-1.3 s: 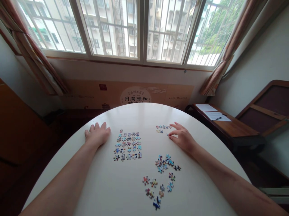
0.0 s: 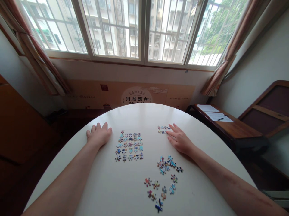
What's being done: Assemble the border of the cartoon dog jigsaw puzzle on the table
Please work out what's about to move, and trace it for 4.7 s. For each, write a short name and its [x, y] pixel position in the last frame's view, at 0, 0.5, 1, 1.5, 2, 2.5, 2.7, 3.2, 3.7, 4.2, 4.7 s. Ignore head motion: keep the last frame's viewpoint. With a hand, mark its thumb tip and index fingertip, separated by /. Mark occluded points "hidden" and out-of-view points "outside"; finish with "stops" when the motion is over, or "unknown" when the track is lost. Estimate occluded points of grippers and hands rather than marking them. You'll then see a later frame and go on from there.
light blue puzzle piece: [170, 158] [170, 158] [171, 155] [172, 135] [171, 132] stops
navy and white puzzle piece: [162, 159] [162, 159] [162, 159] [162, 159] [162, 159] [162, 159] [162, 159] [171, 142] [176, 136] [177, 135] [174, 132]
right hand: [169, 137]/[165, 132] [173, 138]/[167, 136] [175, 154]/[171, 159] [175, 136]/[171, 136] [174, 134]/[170, 132] [174, 151]/[166, 153] [173, 157]/[162, 161] [174, 142]/[176, 141] [179, 135]/[174, 135] [178, 134]/[175, 136] [176, 132]/[173, 133]

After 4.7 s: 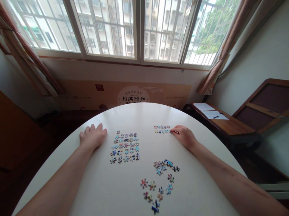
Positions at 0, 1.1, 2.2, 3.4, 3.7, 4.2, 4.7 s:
orange and pink puzzle piece: [156, 164] [154, 159] [155, 152] [157, 136] stops
pink and purple puzzle piece: [159, 163] [159, 163] [159, 163] [159, 163] [159, 163] [160, 155] [163, 139]
right hand: [173, 132]/[170, 132] [159, 161]/[153, 162] [159, 154]/[155, 155] [161, 141]/[158, 136] [163, 140]/[158, 134] [168, 154]/[161, 156] [165, 139]/[162, 140]

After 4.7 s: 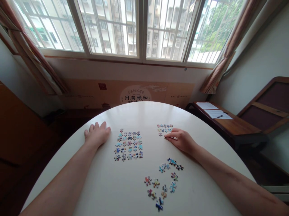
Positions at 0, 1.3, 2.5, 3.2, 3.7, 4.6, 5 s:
turquoise puzzle piece: [173, 162] [173, 161] [173, 145] [168, 134] stops
dark blue puzzle piece: [170, 160] [170, 160] [170, 160] [170, 160] [170, 160] [174, 135] [172, 134]
right hand: [168, 138]/[165, 138] [174, 158]/[171, 159] [178, 146]/[174, 146] [171, 135]/[168, 135] [173, 138]/[170, 139] [176, 136]/[173, 137] [174, 135]/[172, 135]

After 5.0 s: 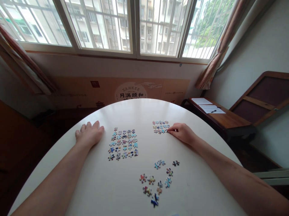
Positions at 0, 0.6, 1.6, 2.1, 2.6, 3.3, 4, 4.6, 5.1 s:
black patterned puzzle piece: [176, 163] [175, 163] [174, 133] [173, 130] stops
sky blue puzzle piece: [157, 165] [157, 165] [157, 165] [157, 165] [157, 165] [157, 165] [159, 146] [160, 146] [157, 137]
right hand: [169, 131]/[167, 132] [180, 166]/[175, 164] [175, 135]/[173, 136] [174, 130]/[172, 131] [174, 131]/[171, 131] [161, 166]/[158, 164] [158, 147]/[160, 149] [164, 146]/[162, 148] [161, 140]/[156, 140]

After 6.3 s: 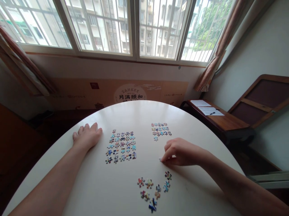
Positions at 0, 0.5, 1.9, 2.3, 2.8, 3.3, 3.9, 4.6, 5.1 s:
pale blue and lilac puzzle piece: [162, 160] [165, 144] [161, 140] stops
green and pink puzzle piece: [168, 175] [168, 175] [168, 175] [168, 175] [169, 157] [166, 139] stops
aqua and white puzzle piece: [167, 186] [167, 186] [167, 186] [167, 186] [167, 186] [167, 186] [167, 186] [167, 186] [175, 147]
right hand: [166, 161]/[163, 166] [167, 145]/[162, 147] [164, 143]/[160, 143] [173, 178]/[167, 175] [173, 157]/[170, 158] [170, 140]/[166, 140] [168, 138]/[164, 139] [171, 182]/[166, 181] [177, 147]/[173, 151]

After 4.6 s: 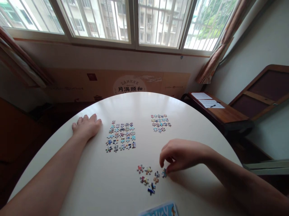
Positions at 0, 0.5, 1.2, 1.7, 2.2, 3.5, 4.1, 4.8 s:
aqua and white puzzle piece: [164, 173] [173, 137] [171, 132] [167, 129] stops
yellow-green puzzle piece: [149, 170] [149, 170] [149, 170] [149, 170] [149, 170] [164, 154] [175, 136] [173, 132]
right hand: [168, 169]/[163, 168] [176, 138]/[172, 141] [173, 133]/[170, 133] [169, 130]/[166, 130] [170, 130]/[166, 130] [169, 157]/[162, 154] [177, 135]/[175, 138] [177, 133]/[173, 134]

